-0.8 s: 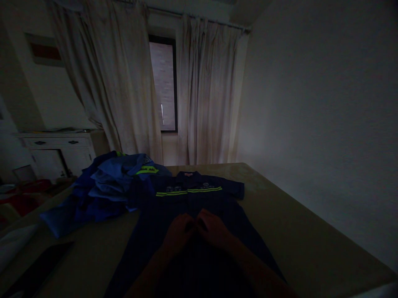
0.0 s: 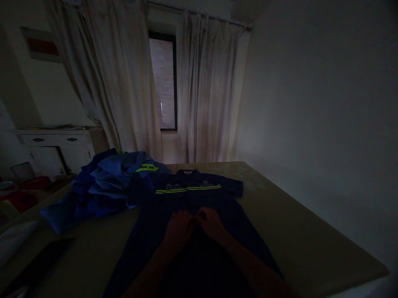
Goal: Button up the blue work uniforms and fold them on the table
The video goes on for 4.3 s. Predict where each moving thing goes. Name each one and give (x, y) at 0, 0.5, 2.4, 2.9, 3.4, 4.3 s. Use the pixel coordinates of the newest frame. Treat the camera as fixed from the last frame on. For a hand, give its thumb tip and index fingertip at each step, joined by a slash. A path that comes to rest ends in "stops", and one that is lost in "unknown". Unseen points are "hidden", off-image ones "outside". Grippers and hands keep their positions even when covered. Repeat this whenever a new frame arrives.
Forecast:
left hand: (193, 222)/(193, 224) (194, 215)/(195, 205) unknown
right hand: (197, 217)/(197, 218) (188, 242)/(196, 235) (202, 232)/(197, 226) (201, 233)/(196, 226) (197, 235)/(197, 229) (197, 233)/(199, 231)

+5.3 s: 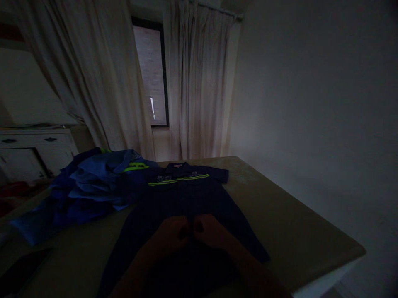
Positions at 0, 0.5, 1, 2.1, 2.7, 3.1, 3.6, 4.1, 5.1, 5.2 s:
left hand: (183, 236)/(187, 235) (188, 233)/(188, 238) (185, 232)/(182, 234) (188, 231)/(187, 228) (186, 231)/(184, 229) (191, 225)/(189, 226) (185, 234)/(185, 232) (191, 224)/(188, 226) (192, 227)/(191, 228) (192, 224)/(191, 230)
right hand: (196, 233)/(193, 232) (195, 235)/(192, 235) (192, 237)/(190, 233) (190, 225)/(189, 227) (192, 225)/(189, 226) (193, 220)/(191, 220) (191, 226)/(190, 227) (192, 219)/(192, 221) (190, 221)/(192, 219) (193, 217)/(193, 217)

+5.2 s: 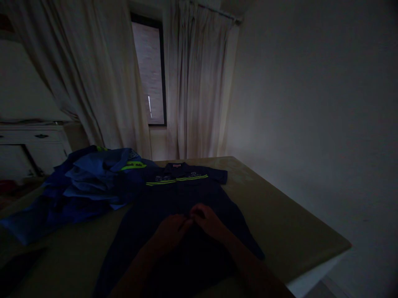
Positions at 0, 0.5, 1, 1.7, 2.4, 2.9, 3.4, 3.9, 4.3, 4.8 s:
navy blue work shirt: (180, 214) (187, 224) (187, 219) (185, 206) (186, 223) (187, 226) (188, 228) (191, 229) (193, 228) (197, 224)
left hand: (190, 223)/(189, 229) (158, 263)/(162, 237) (160, 187)/(162, 182) (156, 179)/(157, 179) (126, 197)/(125, 197) (124, 203)/(115, 208) (132, 188)/(132, 185) (150, 226)/(164, 218) (157, 208)/(161, 205) (171, 208)/(168, 196)
right hand: (191, 215)/(191, 215) (230, 292)/(217, 267) (205, 183)/(204, 175) (213, 177)/(213, 176) (210, 185)/(205, 182) (153, 211)/(153, 198) (160, 198)/(156, 197) (168, 193)/(169, 184) (168, 195)/(165, 191) (228, 179)/(232, 175)

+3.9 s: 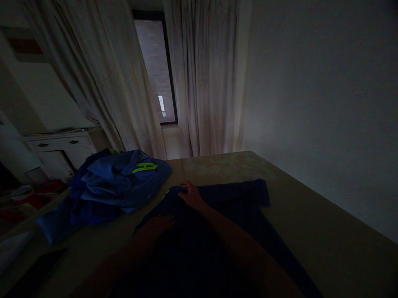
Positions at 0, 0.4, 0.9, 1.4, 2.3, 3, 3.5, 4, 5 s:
left hand: (161, 231)/(175, 223) (166, 213)/(171, 209) (182, 213)/(179, 199) (238, 211)/(233, 198) (233, 213)/(230, 200) stops
right hand: (179, 195)/(179, 185) (179, 197)/(176, 193) (246, 179)/(252, 173) (257, 186)/(266, 177) (261, 194)/(257, 183) (238, 198)/(228, 182) (256, 183)/(255, 172) (252, 183)/(253, 188) (245, 182)/(246, 183)

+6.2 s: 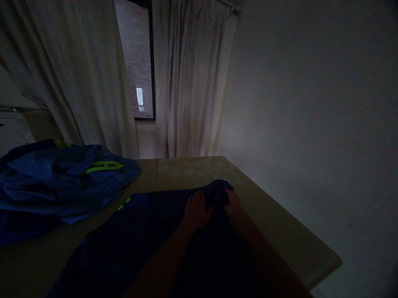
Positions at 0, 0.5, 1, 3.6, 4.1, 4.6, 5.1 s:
navy blue work shirt: (163, 240) (163, 241) (163, 239) (151, 226) (146, 216) (149, 218) (153, 214)
left hand: (213, 205)/(204, 192) (212, 208)/(207, 195) (211, 213)/(212, 206) unknown

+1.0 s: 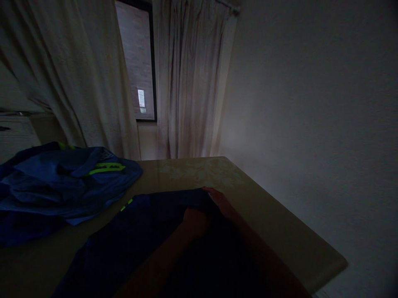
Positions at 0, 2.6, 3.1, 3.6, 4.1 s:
navy blue work shirt: (165, 240) (153, 227) (148, 217) (151, 219) (155, 215)
right hand: (210, 191)/(201, 189) (222, 192)/(216, 190) (202, 213)/(200, 200) (210, 228)/(206, 222) (202, 183)/(204, 181)

